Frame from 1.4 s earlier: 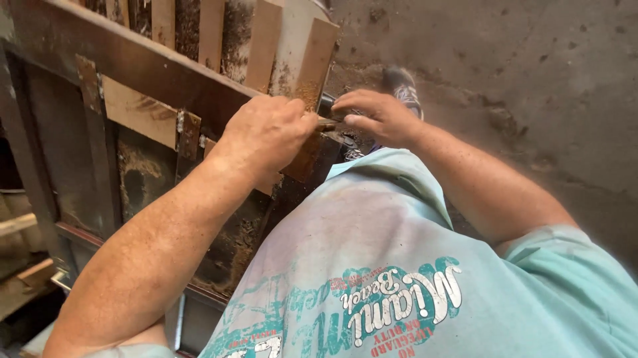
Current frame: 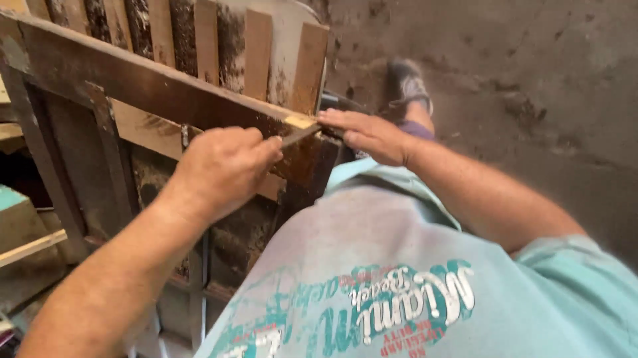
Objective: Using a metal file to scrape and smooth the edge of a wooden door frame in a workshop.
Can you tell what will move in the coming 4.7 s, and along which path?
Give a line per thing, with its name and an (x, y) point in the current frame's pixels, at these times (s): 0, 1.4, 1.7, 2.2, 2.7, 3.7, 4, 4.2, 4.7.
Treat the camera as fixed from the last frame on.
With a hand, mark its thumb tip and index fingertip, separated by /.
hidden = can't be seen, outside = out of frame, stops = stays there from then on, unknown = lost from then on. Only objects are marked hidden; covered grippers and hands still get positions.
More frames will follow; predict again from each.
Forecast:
flat metal file: (301, 134) (298, 131) (285, 132) (293, 137) (308, 129) (311, 138) (316, 129) (307, 142) (304, 144)
left hand: (268, 153)/(270, 151) (272, 138)/(271, 142) (253, 140)/(250, 143) (264, 153)/(265, 152) (286, 141)/(281, 143) (284, 155)/(287, 149) (274, 174)/(286, 140) (270, 189)/(280, 160) (276, 165)/(279, 162)
right hand: (343, 134)/(319, 120) (332, 135)/(313, 118) (323, 132)/(299, 119) (330, 139)/(311, 123) (341, 135)/(324, 119) (343, 137)/(326, 125) (345, 130)/(331, 122) (341, 143)/(321, 130) (337, 142)/(318, 128)

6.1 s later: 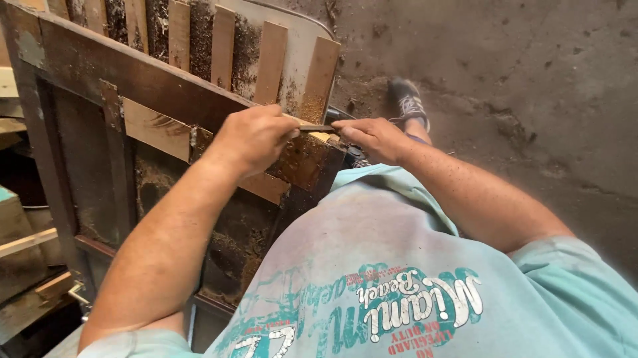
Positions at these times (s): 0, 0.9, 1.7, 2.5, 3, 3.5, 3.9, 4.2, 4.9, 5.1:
flat metal file: (315, 127) (315, 128) (266, 136) (298, 180) (301, 148) (292, 132) (305, 139) (301, 152) (311, 150) (314, 149)
left hand: (292, 130)/(291, 133) (288, 130)/(287, 134) (285, 215)/(278, 191) (254, 239)/(230, 228) (267, 217)/(243, 202) (271, 212)/(247, 197) (269, 214)/(246, 199) stops
right hand: (347, 128)/(333, 124) (349, 125)/(333, 124) (275, 161)/(275, 161) (300, 196)/(296, 170) (309, 161)/(302, 143) (306, 147)/(296, 130) (321, 156)/(309, 136) (316, 174)/(304, 151) (324, 168)/(314, 147) (328, 169)/(319, 148)

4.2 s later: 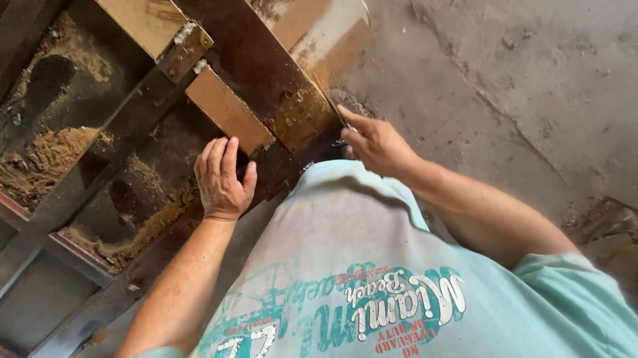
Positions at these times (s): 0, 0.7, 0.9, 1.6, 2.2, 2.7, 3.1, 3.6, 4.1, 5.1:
flat metal file: (335, 109) (337, 113) (341, 114) (338, 104) (312, 82) (314, 88) (323, 95) (354, 88) (386, 51) (327, 83)
left hand: (253, 163)/(236, 139) (251, 162)/(234, 138) (254, 161)/(237, 135) (256, 158)/(238, 132) (251, 160)/(233, 134) (248, 161)/(229, 135) (248, 159)/(231, 134) (254, 157)/(236, 132) (261, 157)/(243, 132) (272, 191)/(254, 168)
right hand: (344, 134)/(334, 110) (346, 134)/(337, 112) (351, 135)/(341, 115) (348, 128)/(340, 106) (324, 117)/(314, 95) (324, 112)/(316, 95) (335, 115)/(328, 114) (371, 100)/(366, 122) (388, 79)/(396, 94) (322, 116)/(343, 115)

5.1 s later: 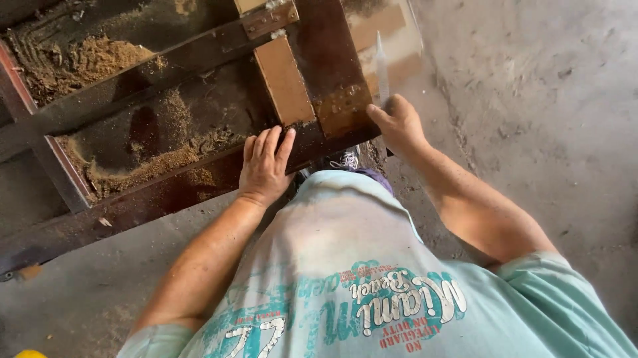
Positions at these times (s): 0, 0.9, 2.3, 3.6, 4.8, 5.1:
flat metal file: (383, 82) (381, 80) (308, 36) (315, 166) (347, 158) (353, 155)
dark brown panelled wooden door: (150, 89) (150, 89) (150, 89) (170, 86) (261, 48) (259, 34)
left hand: (295, 163)/(294, 130) (284, 174)/(289, 131) outside/(316, 7) (318, 153)/(331, 172) (326, 134)/(322, 150) (326, 132)/(322, 152)
right hand: (369, 107)/(384, 115) (371, 103)/(381, 116) (408, 79)/(398, 89) outside outside outside

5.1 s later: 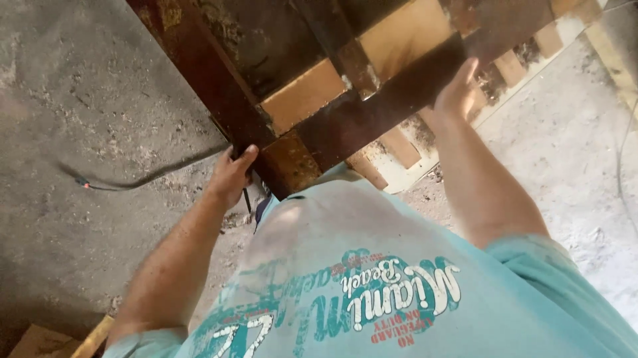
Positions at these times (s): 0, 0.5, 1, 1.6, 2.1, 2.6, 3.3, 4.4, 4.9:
flat metal file: (241, 182) (208, 169) (250, 214) (281, 204) (286, 224) (288, 218) (288, 220) (305, 214) (321, 219)
dark brown panelled wooden door: (314, 60) (348, 44) stops
left hand: (254, 149)/(237, 148) (224, 178)/(220, 179) (279, 226)/(270, 228) (267, 194)/(283, 198) (285, 254)/(289, 251) (275, 243)/(279, 242) (277, 236)/(283, 235) (310, 234)/(312, 234) (352, 229)/(341, 227)
right hand: (478, 60)/(465, 72) (440, 122)/(443, 123) (283, 253)/(293, 238) (305, 222)/(297, 223) (300, 213)/(296, 205) (294, 202)/(291, 193) (292, 216)/(292, 203) (289, 221)/(304, 204) (298, 211)/(310, 208)

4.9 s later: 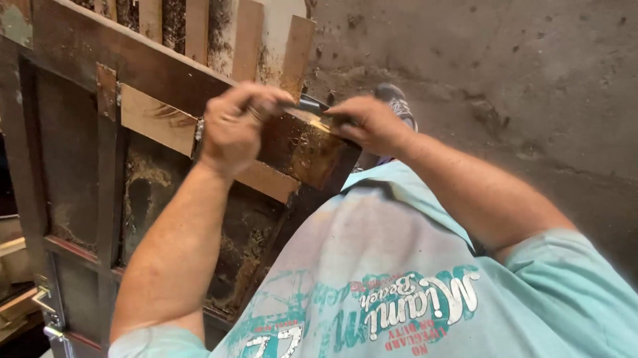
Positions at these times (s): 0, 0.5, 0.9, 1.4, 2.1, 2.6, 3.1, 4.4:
flat metal file: (311, 109) (331, 105) (319, 95) (313, 118) (323, 116) (313, 112) (318, 125) (313, 117)
left hand: (275, 92)/(287, 100) (326, 105)/(324, 101) (328, 102)/(337, 91) (297, 115)/(301, 112) (313, 107)/(314, 115) (299, 109)/(304, 117) (316, 130)/(315, 135) (305, 127)/(306, 132)
right hand: (333, 124)/(324, 111) (344, 98)/(356, 85) (334, 74)/(322, 86) (319, 103)/(321, 115) (347, 115)/(327, 106) (345, 122)/(323, 113) (348, 138)/(325, 119) (343, 124)/(321, 114)

